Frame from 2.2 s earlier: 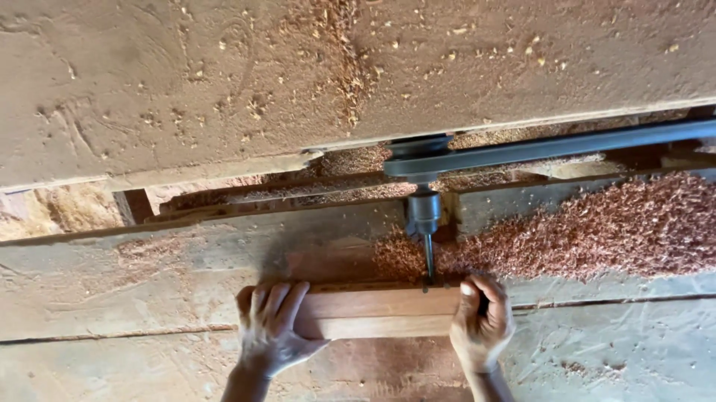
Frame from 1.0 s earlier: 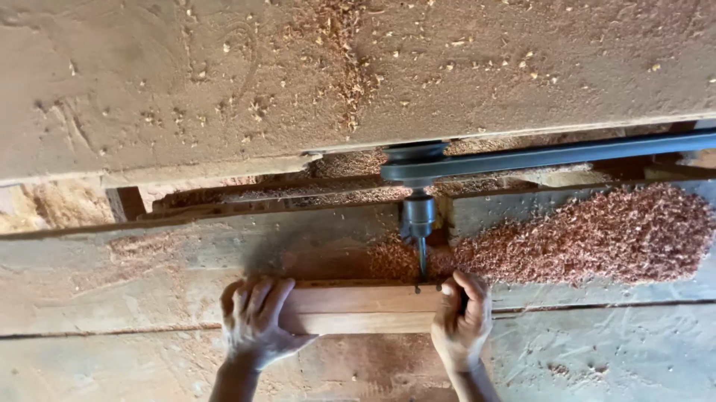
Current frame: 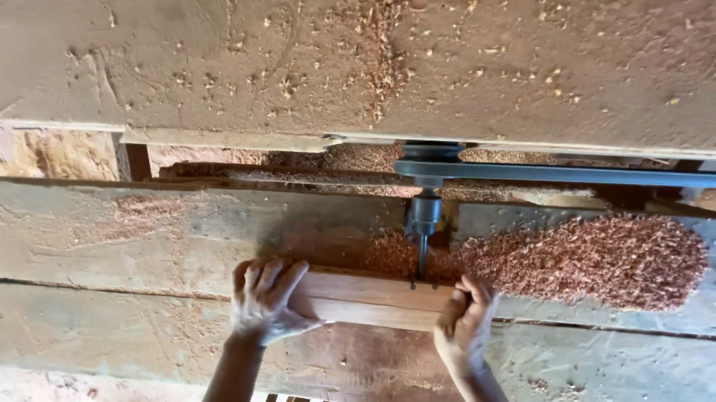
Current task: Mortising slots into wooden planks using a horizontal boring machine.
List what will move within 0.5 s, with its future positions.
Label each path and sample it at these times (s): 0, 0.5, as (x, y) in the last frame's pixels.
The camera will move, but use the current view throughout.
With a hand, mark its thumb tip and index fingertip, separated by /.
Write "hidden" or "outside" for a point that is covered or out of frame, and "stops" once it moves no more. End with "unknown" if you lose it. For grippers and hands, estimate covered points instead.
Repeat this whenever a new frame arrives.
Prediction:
reddish wooden plank: (367, 299) (364, 323)
left hand: (335, 314)/(301, 262) (325, 332)/(302, 287)
right hand: (459, 292)/(463, 276) (449, 319)/(454, 304)

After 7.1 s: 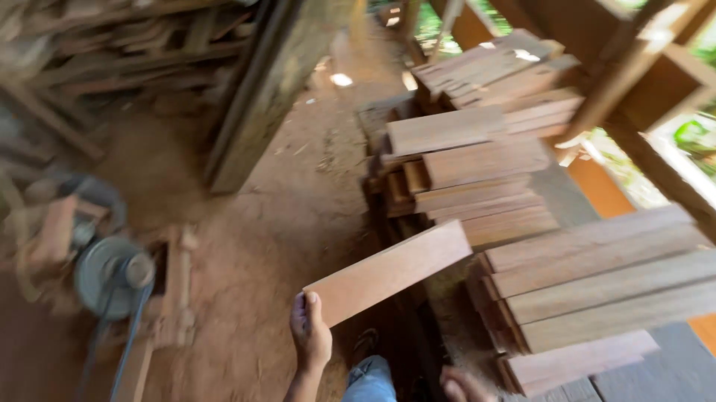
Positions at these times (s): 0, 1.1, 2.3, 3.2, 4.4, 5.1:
reddish wooden plank: (387, 272) outside outside outside outside outside
left hand: (312, 296)/(324, 299) outside outside outside outside outside
right hand: (448, 375)/(444, 360) outside unknown

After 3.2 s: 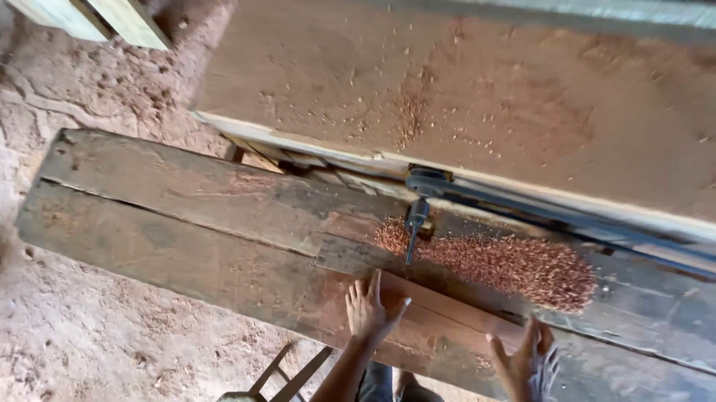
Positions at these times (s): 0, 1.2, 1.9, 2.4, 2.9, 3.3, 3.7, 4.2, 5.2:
reddish wooden plank: (453, 326) (448, 283) (448, 283) (448, 281) (449, 279) (449, 276) (449, 273) (450, 273) (444, 293)
left hand: (409, 298)/(377, 270) (390, 256)/(391, 255) (391, 253)/(388, 244) (392, 252)/(388, 242) (388, 249)/(385, 237) (390, 246)/(387, 233) (391, 246)/(388, 231) (391, 244)/(391, 232) (383, 270)/(385, 259)
right hand: (488, 336)/(530, 317) (463, 297)/(480, 292) (460, 292)/(479, 290) (460, 289)/(478, 288) (463, 291)/(480, 288) (464, 287)/(481, 289) (468, 283)/(482, 287) (473, 282)/(481, 286) (465, 294)/(472, 293)

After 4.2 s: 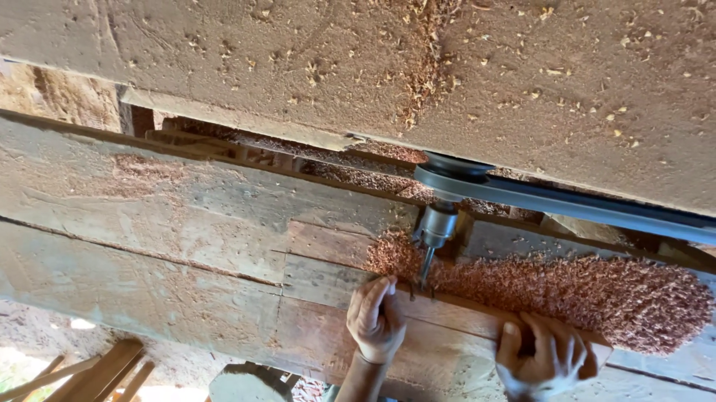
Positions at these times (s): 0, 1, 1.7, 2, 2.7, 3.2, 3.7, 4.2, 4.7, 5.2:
reddish wooden plank: (486, 332) (473, 352) (471, 337) (471, 335) (470, 334) (471, 332) (470, 330) (469, 324) (468, 329) (471, 339)
left hand: (393, 287)/(392, 279) (381, 316)/(384, 310) (383, 298)/(384, 296) (383, 294)/(382, 290) (384, 290)/(382, 287) (382, 290)/(381, 285) (383, 285)/(381, 282) (386, 277)/(385, 275) (382, 290)/(384, 286) (383, 302)/(385, 297)
right hand: (516, 323)/(525, 321) (500, 337)/(511, 333) (502, 321)/(510, 323) (503, 320)/(509, 322) (504, 317)/(511, 319) (508, 314)/(514, 315) (509, 314)/(516, 315) (510, 315)/(516, 313) (514, 314)/(514, 314) (511, 317)/(512, 320)

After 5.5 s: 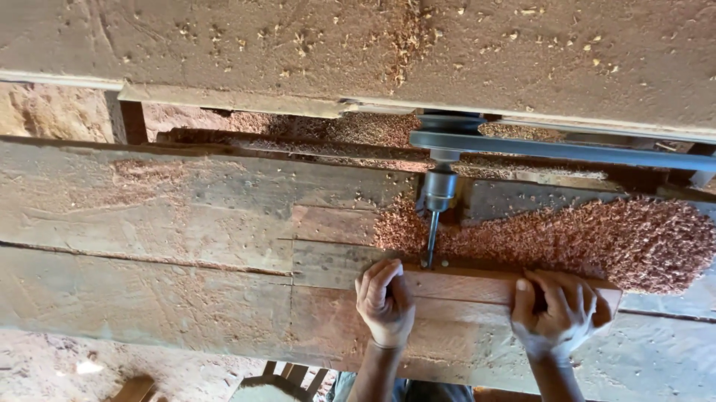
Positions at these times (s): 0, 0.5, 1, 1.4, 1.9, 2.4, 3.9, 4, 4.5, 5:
right hand: (529, 275)/(529, 279) (530, 276)/(531, 279) (531, 275)/(530, 279) (529, 275)/(531, 278) (531, 277)/(534, 276) (528, 274)/(532, 276) (528, 271)/(536, 271) (531, 270)/(536, 271) (521, 277)/(536, 277) (517, 267)/(533, 265)

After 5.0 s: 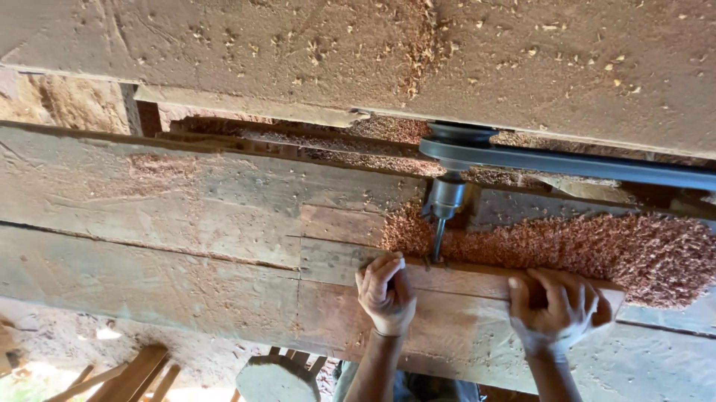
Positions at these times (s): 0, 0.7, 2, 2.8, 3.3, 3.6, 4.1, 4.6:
reddish wooden plank: (492, 293) (496, 295) (492, 293) (492, 298) (499, 293) (494, 287) (487, 290) (482, 305)
left hand: (402, 260)/(404, 261) (406, 262)/(408, 261) (406, 256)/(409, 256) (407, 263)/(410, 263) (411, 257)/(416, 258) (407, 267)/(413, 260) (401, 264)/(408, 257) (397, 275)/(397, 270)
right hand: (519, 275)/(535, 274) (513, 280)/(537, 280) (510, 283)/(536, 283) (516, 281)/(538, 280) (525, 274)/(539, 276) (518, 268)/(538, 266) (511, 271)/(531, 271) (496, 286)/(519, 284)

